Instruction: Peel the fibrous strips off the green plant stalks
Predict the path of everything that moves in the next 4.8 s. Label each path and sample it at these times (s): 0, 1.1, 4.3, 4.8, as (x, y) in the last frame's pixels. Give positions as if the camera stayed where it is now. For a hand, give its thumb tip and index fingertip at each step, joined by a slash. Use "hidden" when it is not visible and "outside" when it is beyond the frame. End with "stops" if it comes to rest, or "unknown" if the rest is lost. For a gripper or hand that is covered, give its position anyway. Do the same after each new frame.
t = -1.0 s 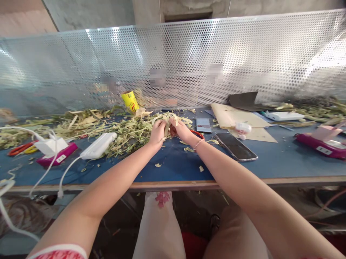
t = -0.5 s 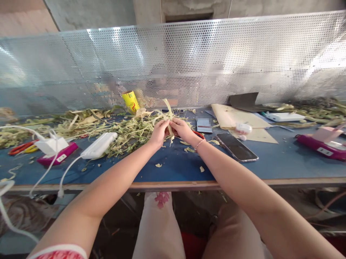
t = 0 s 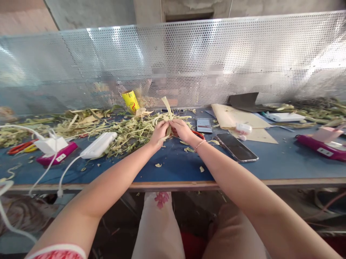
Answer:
pale green plant stalk: (170, 119) (170, 124) (159, 121) (151, 121)
left hand: (171, 121)/(169, 127) (169, 119)/(169, 122) (153, 115)/(158, 119) (148, 113)/(149, 119)
right hand: (169, 121)/(174, 127) (169, 123)/(176, 127) (171, 122)/(167, 134) (173, 137)/(169, 129)

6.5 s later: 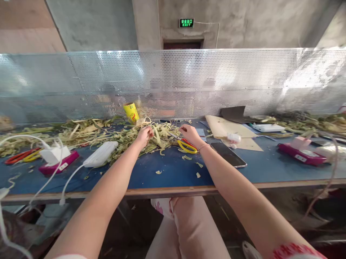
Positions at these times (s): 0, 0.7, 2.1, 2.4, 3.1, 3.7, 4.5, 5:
pale green plant stalk: (155, 132) (156, 131) (145, 128) (144, 128) (147, 125) (161, 133) (158, 128) (156, 126)
left hand: (151, 127)/(150, 130) (152, 125)/(152, 128) (140, 122)/(139, 127) (145, 121)/(145, 126) (150, 125)/(147, 129) (166, 130)/(165, 133) unknown
right hand: (181, 130)/(180, 133) (169, 140)/(166, 140) (180, 128)/(179, 127) (175, 132)/(174, 130) (171, 134)/(172, 138) (169, 132)/(170, 137) (182, 128)/(178, 130) (167, 140)/(165, 145)

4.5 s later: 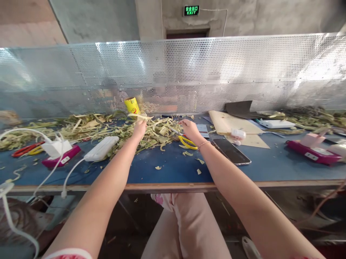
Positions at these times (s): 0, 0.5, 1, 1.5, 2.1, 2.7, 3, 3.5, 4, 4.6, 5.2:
pale green plant stalk: (158, 123) (156, 120) (164, 124) (170, 127) (166, 129) (169, 126) stops
right hand: (183, 123)/(178, 125) (167, 135)/(165, 140) (169, 139)/(162, 131) (168, 134)/(164, 123) (172, 135)/(170, 135) (174, 124)/(168, 123) (175, 130)/(167, 125) (176, 135)/(167, 124) (168, 134)/(166, 127) (168, 131)/(167, 125) (173, 126)/(171, 126)

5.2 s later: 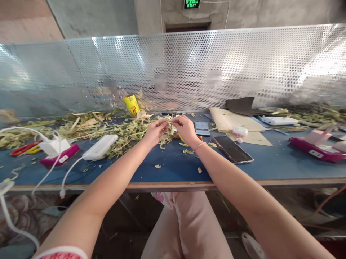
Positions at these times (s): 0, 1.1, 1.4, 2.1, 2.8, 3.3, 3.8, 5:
pale green plant stalk: (169, 125) (172, 117) (176, 120) (175, 126) (177, 124) (176, 126) (171, 130) (165, 127)
right hand: (173, 123)/(171, 124) (171, 126)/(173, 123) (172, 125)/(174, 123) (170, 125)/(173, 124) (170, 124)/(173, 122) (169, 124)/(173, 123) (168, 127)/(170, 125) (166, 129)/(170, 131)

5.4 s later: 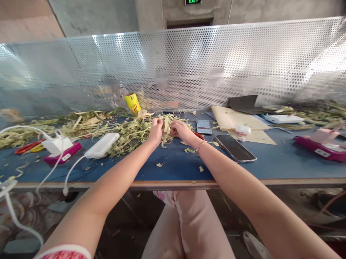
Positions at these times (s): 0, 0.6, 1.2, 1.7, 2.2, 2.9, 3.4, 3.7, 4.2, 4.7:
pale green plant stalk: (167, 127) (165, 127) (165, 131) (164, 130) (163, 132) (164, 130) (164, 129) (169, 129) (171, 130) (173, 131)
left hand: (164, 117)/(160, 122) (160, 119)/(158, 121) (161, 124)/(161, 124) (160, 119)/(158, 122) unknown
right hand: (172, 127)/(172, 128) (166, 128)/(175, 131) (167, 136)/(173, 137) (166, 131)/(173, 134) (164, 136)/(171, 139) (168, 129)/(166, 128) (167, 132)/(161, 129) (171, 126)/(167, 122) (176, 124)/(173, 121) (173, 123)/(173, 123)

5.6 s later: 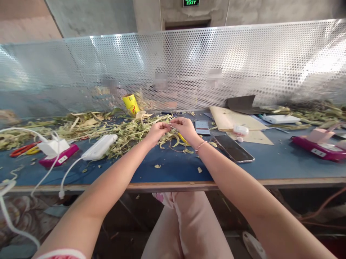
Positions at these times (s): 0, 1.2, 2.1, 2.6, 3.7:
right hand: (171, 124)/(170, 123) (169, 129)/(167, 126) (170, 128)/(167, 130) (171, 127)/(168, 127) (170, 126)/(168, 126)

